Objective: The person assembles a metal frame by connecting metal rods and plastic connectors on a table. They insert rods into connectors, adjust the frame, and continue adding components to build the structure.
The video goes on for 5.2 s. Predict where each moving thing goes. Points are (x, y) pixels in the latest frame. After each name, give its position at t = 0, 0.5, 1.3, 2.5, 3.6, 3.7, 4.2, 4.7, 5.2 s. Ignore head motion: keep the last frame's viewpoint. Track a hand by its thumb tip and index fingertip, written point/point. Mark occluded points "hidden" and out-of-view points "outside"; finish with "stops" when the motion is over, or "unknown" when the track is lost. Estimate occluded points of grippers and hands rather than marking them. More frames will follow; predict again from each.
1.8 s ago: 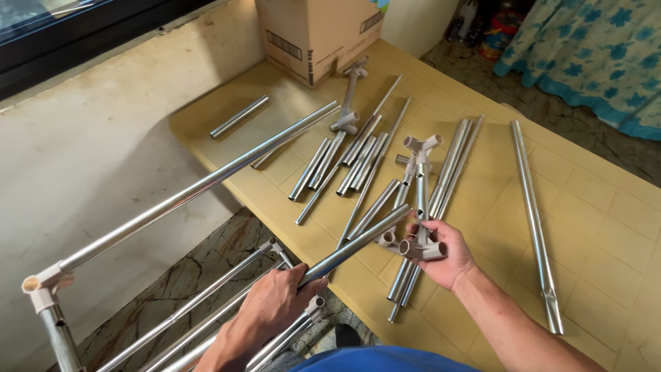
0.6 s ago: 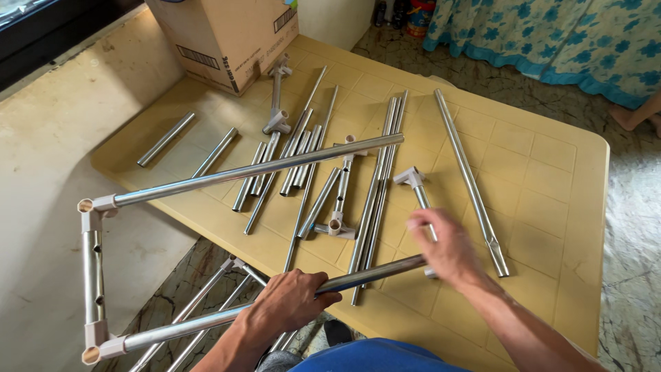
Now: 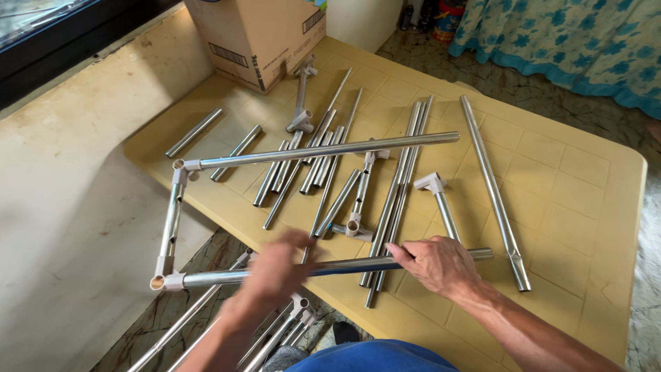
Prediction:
U-shaped metal tube frame with plastic corners: (325, 151) (317, 160) (305, 188) (323, 182) (320, 181) (319, 182) (309, 184) (301, 184) (310, 186)
long thin metal rod: (407, 193) (407, 193) (407, 193) (403, 182) (342, 192) (345, 200) (329, 213) (311, 220) (312, 222)
left hand: (321, 254)/(309, 249) (158, 221)/(173, 235) (146, 272)/(166, 286) (157, 274)/(177, 287) (142, 276)/(166, 286) (141, 279)/(166, 283) (128, 283)/(155, 280) (113, 292)/(143, 288) (124, 290)/(147, 291)
right hand: (389, 249)/(418, 269) (406, 259)/(422, 271) (390, 220)/(397, 228) (400, 198)/(391, 194) (297, 221)/(285, 214) (286, 227)/(277, 219) (243, 253)/(237, 242) (230, 261)/(226, 252) (214, 266)/(221, 255)

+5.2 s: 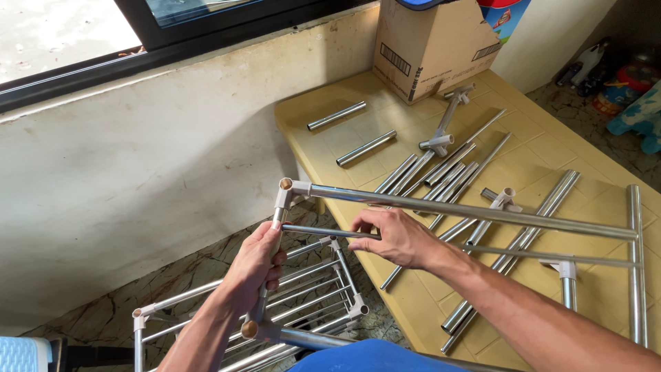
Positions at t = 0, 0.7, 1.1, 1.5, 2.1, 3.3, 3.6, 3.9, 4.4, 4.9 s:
U-shaped metal tube frame with plastic corners: (465, 211) (448, 209) (436, 197) (432, 195) (415, 180) (433, 179) (447, 179) (459, 183) (447, 179) (443, 191)
long thin metal rod: (460, 246) (445, 239) (433, 225) (428, 223) (412, 211) (428, 225) (446, 236) (458, 245) (452, 236) (433, 236)
long thin metal rod: (448, 207) (448, 207) (448, 207) (448, 207) (447, 204) (493, 223) (537, 238) (563, 246) (560, 270) (543, 271)
left hand: (277, 225)/(288, 233) (283, 237)/(297, 248) (288, 231)/(299, 246) (287, 232)/(299, 244) (272, 235)/(286, 245) (277, 237)/(290, 246) (284, 235)/(299, 242) (285, 236)/(302, 243) (285, 231)/(295, 245) (290, 239)/(307, 248)
right hand: (351, 240)/(356, 234) (360, 238)/(361, 225) (429, 228)/(429, 234) (464, 254)/(463, 251) (410, 235)/(408, 222) (417, 261)/(389, 254) (417, 264)/(407, 257) (440, 267)/(436, 262) (431, 274)/(432, 274) (405, 259)/(398, 253)

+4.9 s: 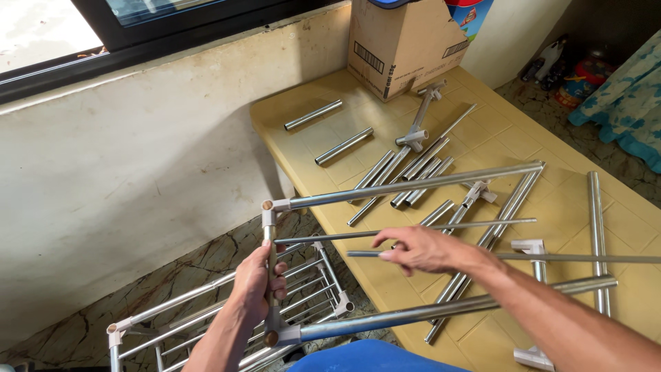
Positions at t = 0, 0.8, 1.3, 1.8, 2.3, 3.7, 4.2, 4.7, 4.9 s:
U-shaped metal tube frame with plastic corners: (415, 185) (411, 207) (410, 210) (404, 211) (409, 206) (425, 213) stops
long thin metal rod: (408, 229) (410, 242) (409, 242) (405, 242) (408, 241) (423, 241) (417, 238) stops
long thin metal rod: (511, 256) (457, 274) (438, 276) (429, 271) (423, 271) (439, 299) (447, 286) (439, 289) (434, 286)
left hand: (265, 242)/(284, 250) (275, 253)/(292, 259) (274, 253)/(290, 260) (271, 257)/(287, 262) (274, 247)/(289, 253) (289, 245)/(303, 252) (289, 241)/(301, 255) (287, 241)/(300, 252) (286, 235)/(298, 246)
right hand: (381, 254)/(375, 249) (327, 294)/(328, 290) (321, 304)/(328, 291) (314, 294)/(318, 302) (312, 297)/(317, 290) (307, 302)/(302, 290) (363, 290)/(365, 293) (373, 292)/(375, 285) (414, 287)/(417, 278)

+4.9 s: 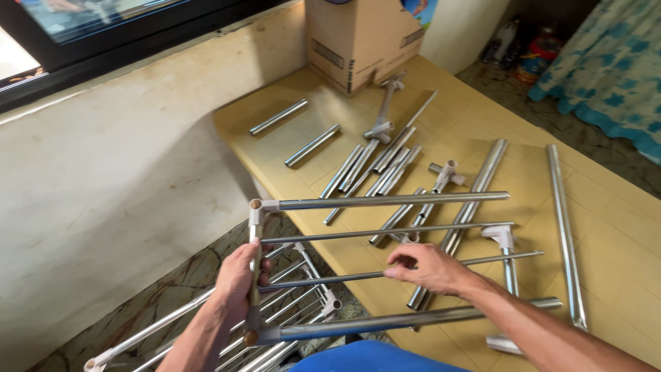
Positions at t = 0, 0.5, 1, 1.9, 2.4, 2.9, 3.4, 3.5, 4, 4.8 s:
U-shaped metal tube frame with plastic corners: (393, 200) (391, 201) (395, 206) (379, 194) (377, 207) (385, 210) (399, 207) (413, 208) (437, 193) (469, 211)
long thin metal rod: (387, 231) (389, 230) (392, 230) (371, 231) (363, 233) (368, 227) (386, 224) (398, 221) (420, 201) (456, 227)
long thin metal rod: (401, 272) (402, 273) (403, 278) (390, 276) (391, 283) (385, 293) (411, 298) (403, 289) (412, 264) (422, 272)
left hand: (255, 240)/(270, 249) (267, 240)/(270, 248) (268, 257)/(265, 253) (251, 250)/(249, 239) (250, 260)/(242, 249) (243, 250)/(239, 236) (267, 220)/(262, 210) (273, 216)/(266, 208) (321, 243)/(318, 248) (441, 341)/(432, 333)
right hand: (387, 275)/(391, 266) (466, 250)/(470, 234) (500, 239)/(516, 219) (466, 233)/(472, 180) (454, 231)/(435, 192) (457, 222)/(459, 217) (494, 250)/(498, 242) (501, 260)/(511, 255) (512, 267)/(524, 268) (507, 283)/(520, 272)

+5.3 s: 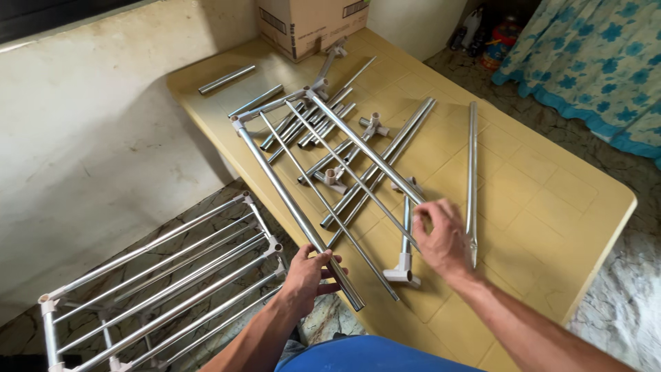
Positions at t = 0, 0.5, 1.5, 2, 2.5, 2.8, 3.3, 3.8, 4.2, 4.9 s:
U-shaped metal tube frame with plastic corners: (366, 149) (378, 159) (385, 150) (385, 149) (385, 150) (387, 149) (387, 149) (389, 150) (387, 149) (376, 147)
short metal crossbar with two plastic connectors: (407, 229) (405, 231) (453, 245) (450, 246) (425, 231) (427, 227) (447, 251) (441, 265) (440, 268) (436, 262)
long thin metal rod: (325, 203) (324, 204) (330, 191) (329, 185) (331, 190) (334, 194) (326, 186) (332, 191) (332, 192) (324, 191)
left hand: (326, 251)/(325, 247) (328, 253)/(327, 249) (340, 234)/(339, 233) (345, 231)/(341, 228) (342, 233)/(340, 229) (346, 237)/(340, 232) (344, 238)/(342, 236) (345, 239)/(345, 240) (343, 238)/(343, 239) (338, 237)/(341, 239)
right hand: (413, 219)/(418, 212) (408, 226)/(406, 238) (452, 242)/(449, 241) (460, 232)/(448, 240) (434, 216)/(432, 219) (433, 212)/(430, 216) (462, 237)/(457, 237) (453, 251)/(449, 254) (449, 254)/(446, 256) (447, 246)/(442, 251)

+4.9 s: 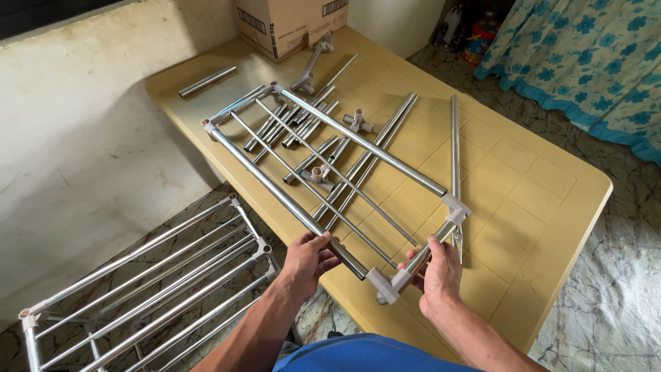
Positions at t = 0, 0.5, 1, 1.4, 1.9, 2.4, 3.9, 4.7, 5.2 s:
left hand: (326, 232)/(329, 233) (326, 230)/(330, 231) (331, 232)/(331, 233) (332, 232)/(329, 231) (334, 233)/(336, 234) (331, 231)/(335, 232) (334, 234)/(334, 235) (335, 235)/(337, 237) (347, 239)/(347, 244)
right hand: (432, 237)/(429, 242) (429, 242)/(422, 246) (428, 238)/(418, 243) (430, 235)/(422, 236) (428, 231)/(410, 232) (430, 238)/(407, 233) (426, 234)/(418, 240) (424, 236)/(410, 237) (426, 236)/(412, 238)

